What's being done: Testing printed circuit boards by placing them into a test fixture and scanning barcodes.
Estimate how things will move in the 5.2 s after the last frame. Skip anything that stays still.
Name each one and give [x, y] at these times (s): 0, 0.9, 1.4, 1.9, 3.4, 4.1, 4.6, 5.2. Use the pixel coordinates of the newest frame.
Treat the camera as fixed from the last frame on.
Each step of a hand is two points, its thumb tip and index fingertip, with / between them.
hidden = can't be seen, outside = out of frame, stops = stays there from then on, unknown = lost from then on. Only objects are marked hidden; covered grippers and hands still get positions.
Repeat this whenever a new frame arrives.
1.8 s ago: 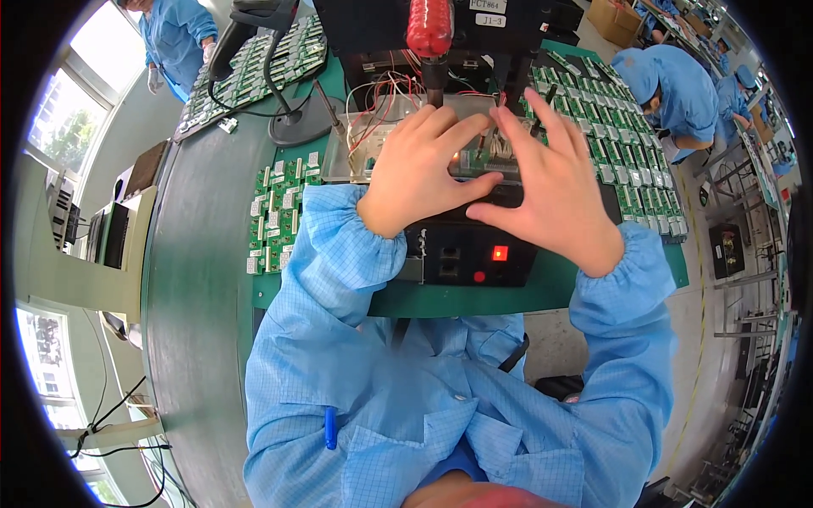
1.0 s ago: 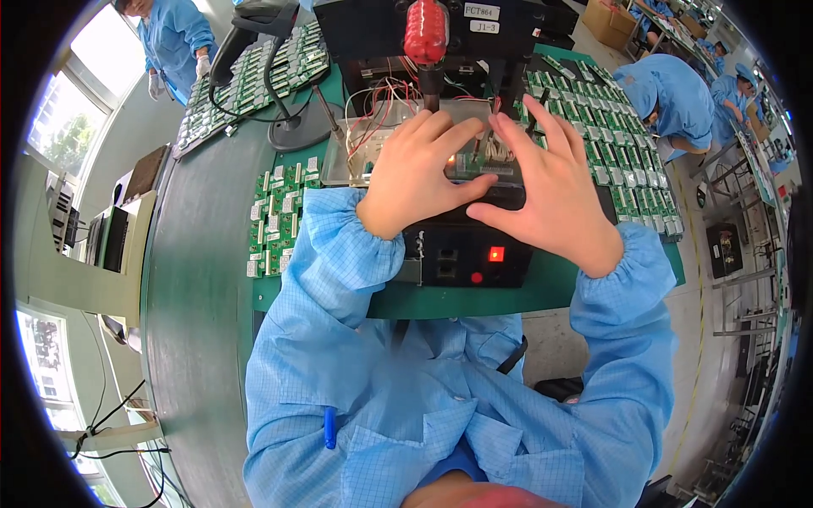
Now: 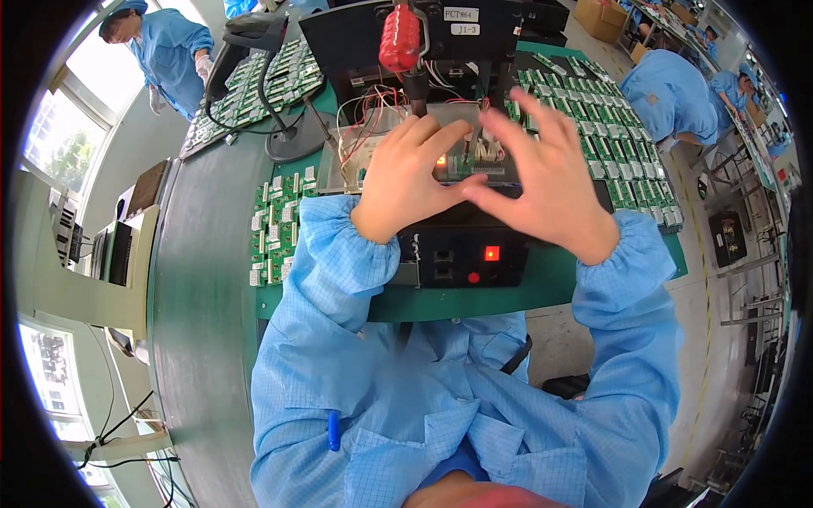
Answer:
left hand: [474, 177]/[468, 128] [473, 176]/[467, 127] [475, 179]/[469, 130] [474, 177]/[467, 128] [481, 174]/[472, 106] [476, 181]/[467, 119] [474, 181]/[467, 124] [475, 180]/[466, 126]
right hand: [481, 190]/[492, 111] [485, 192]/[495, 107] [476, 197]/[501, 106] [477, 206]/[492, 115] [499, 256]/[504, 226] [489, 259]/[502, 226] stops

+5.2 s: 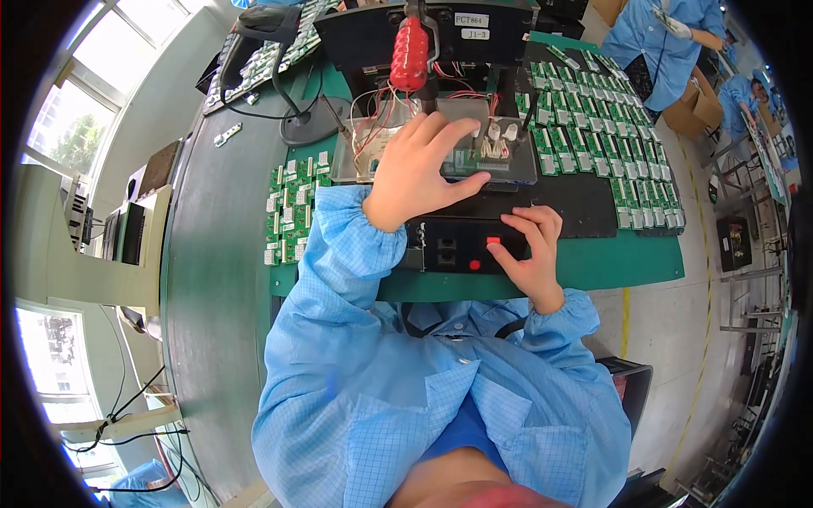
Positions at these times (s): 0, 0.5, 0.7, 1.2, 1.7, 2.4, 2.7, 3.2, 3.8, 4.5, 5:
right hand: [491, 247]/[504, 219] [491, 246]/[503, 219] [492, 238]/[502, 218] [490, 237]/[502, 218] [492, 234]/[502, 216] [495, 247]/[504, 218] [498, 248]/[507, 216] [511, 260]/[519, 233] [530, 239]/[542, 202] [466, 186]/[523, 98] [455, 192]/[491, 108]

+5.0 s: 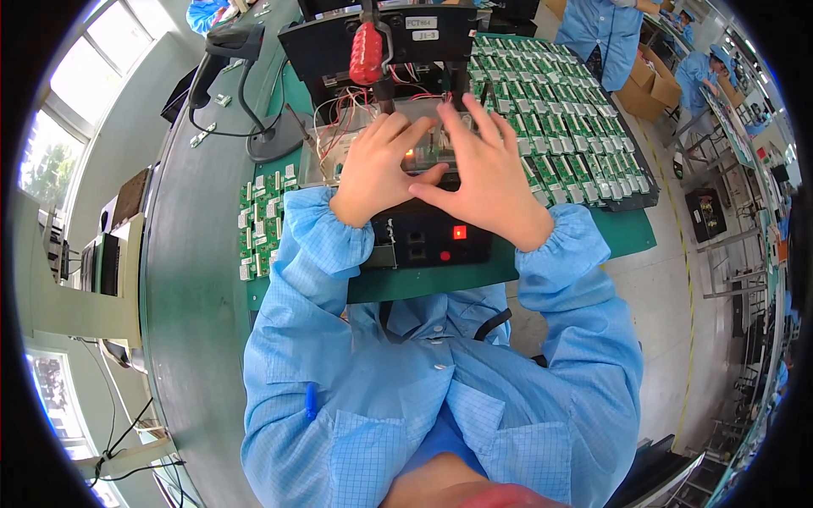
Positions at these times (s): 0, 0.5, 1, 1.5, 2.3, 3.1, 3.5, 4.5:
right hand: [419, 186]/[446, 103] [427, 191]/[451, 107] [428, 190]/[447, 106] [440, 183]/[455, 103] [441, 185]/[451, 104] [445, 188]/[448, 109] [467, 165]/[485, 85] [443, 179]/[452, 123]

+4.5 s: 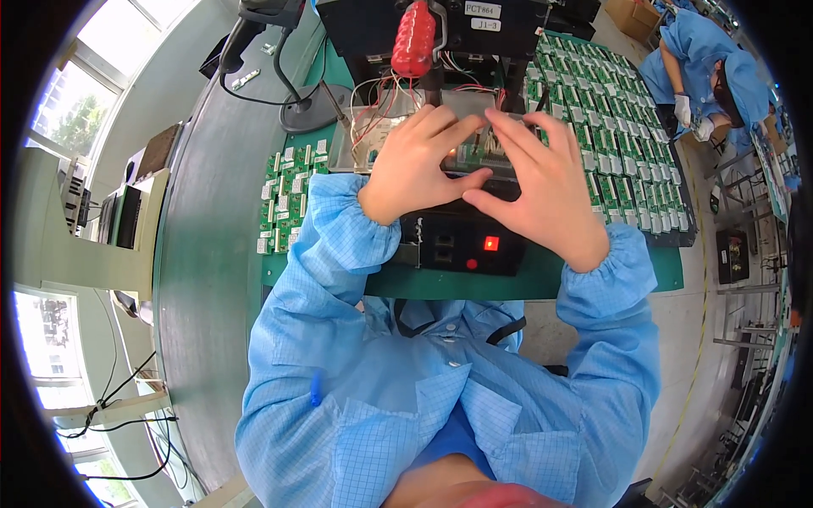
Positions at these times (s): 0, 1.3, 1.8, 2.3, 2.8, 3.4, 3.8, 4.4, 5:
left hand: [478, 173]/[479, 124] [474, 174]/[481, 123] [472, 177]/[478, 126] [474, 174]/[478, 125] [476, 176]/[479, 126] [479, 177]/[481, 102] [480, 174]/[483, 120] [480, 170]/[482, 124] [484, 174]/[482, 127]
right hand: [483, 185]/[502, 126] [469, 196]/[496, 128] [466, 198]/[501, 120] [469, 205]/[500, 130] [476, 192]/[500, 125] [496, 189]/[535, 105] [485, 187]/[527, 87] [482, 200]/[504, 122] [511, 133]/[512, 125]

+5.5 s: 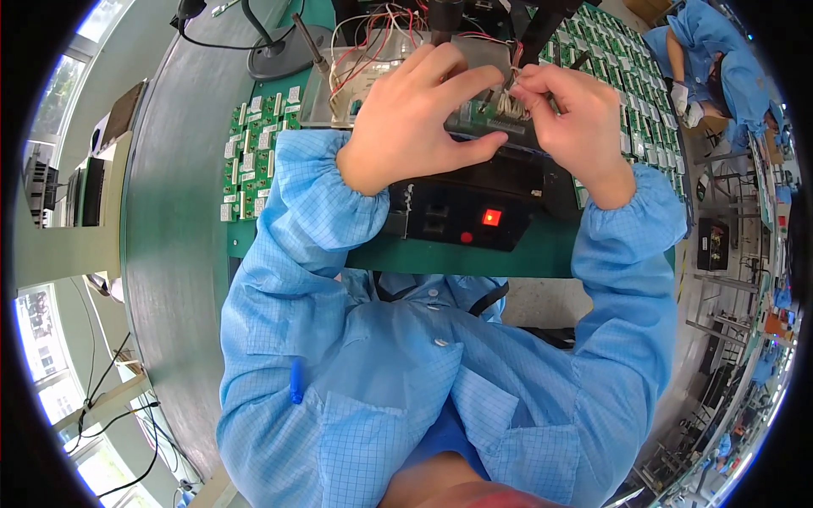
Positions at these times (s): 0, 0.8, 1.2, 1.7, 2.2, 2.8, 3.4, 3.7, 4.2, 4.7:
left hand: [490, 134]/[498, 82] [496, 123]/[502, 78] [504, 88]/[513, 66] [482, 134]/[484, 73] [483, 143]/[515, 83] [475, 141]/[518, 82] [463, 138]/[503, 71] [461, 136]/[497, 66] [463, 140]/[505, 77] [443, 221]/[462, 217]
right hand: [522, 90]/[525, 84] [523, 88]/[527, 82] [520, 89]/[525, 80] [509, 88]/[517, 84] [512, 87]/[517, 85] [515, 85]/[516, 77] [512, 87]/[515, 85] [510, 86]/[512, 82] [509, 88]/[514, 83] outside

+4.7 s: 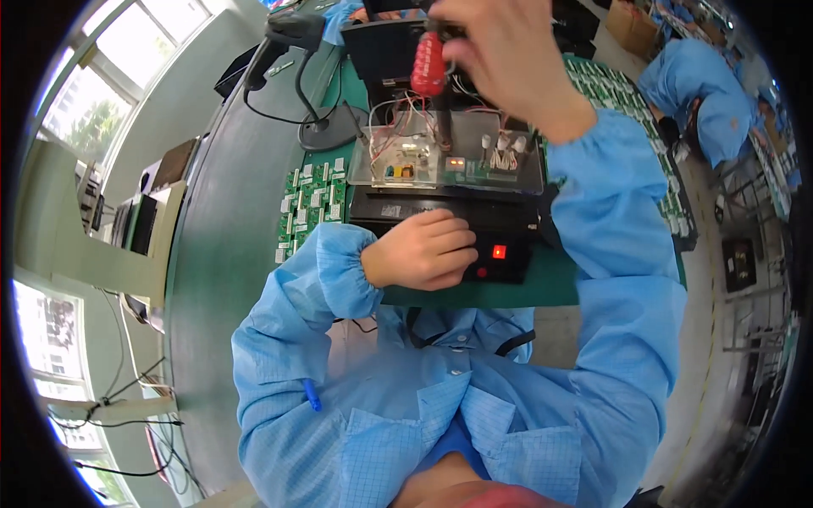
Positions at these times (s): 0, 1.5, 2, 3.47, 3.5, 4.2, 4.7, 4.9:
green circuit board with white connectors: [481, 171] [487, 172] [268, 231] [218, 210] [196, 229] [214, 232] [205, 241] [205, 241]
green circuit board with white connectors: hidden [575, 214] [575, 214] [575, 216] [565, 211] [562, 213] [497, 205] [463, 176]
clear acrylic press plate: [446, 152] [445, 130] stops
left hand: [461, 259]/[476, 253] [480, 172]/[480, 156] [306, 225]/[296, 206] [210, 206]/[216, 199] [207, 214]/[213, 207] [208, 240]/[206, 233] [220, 200]/[217, 188] [275, 177]/[279, 163]
right hand: [433, 68]/[431, 20] [590, 164]/[574, 168] [579, 259]/[571, 260] [582, 237]/[588, 226] [579, 236]/[585, 225] [573, 227]/[564, 215] [510, 207]/[503, 187] [474, 177]/[469, 162]

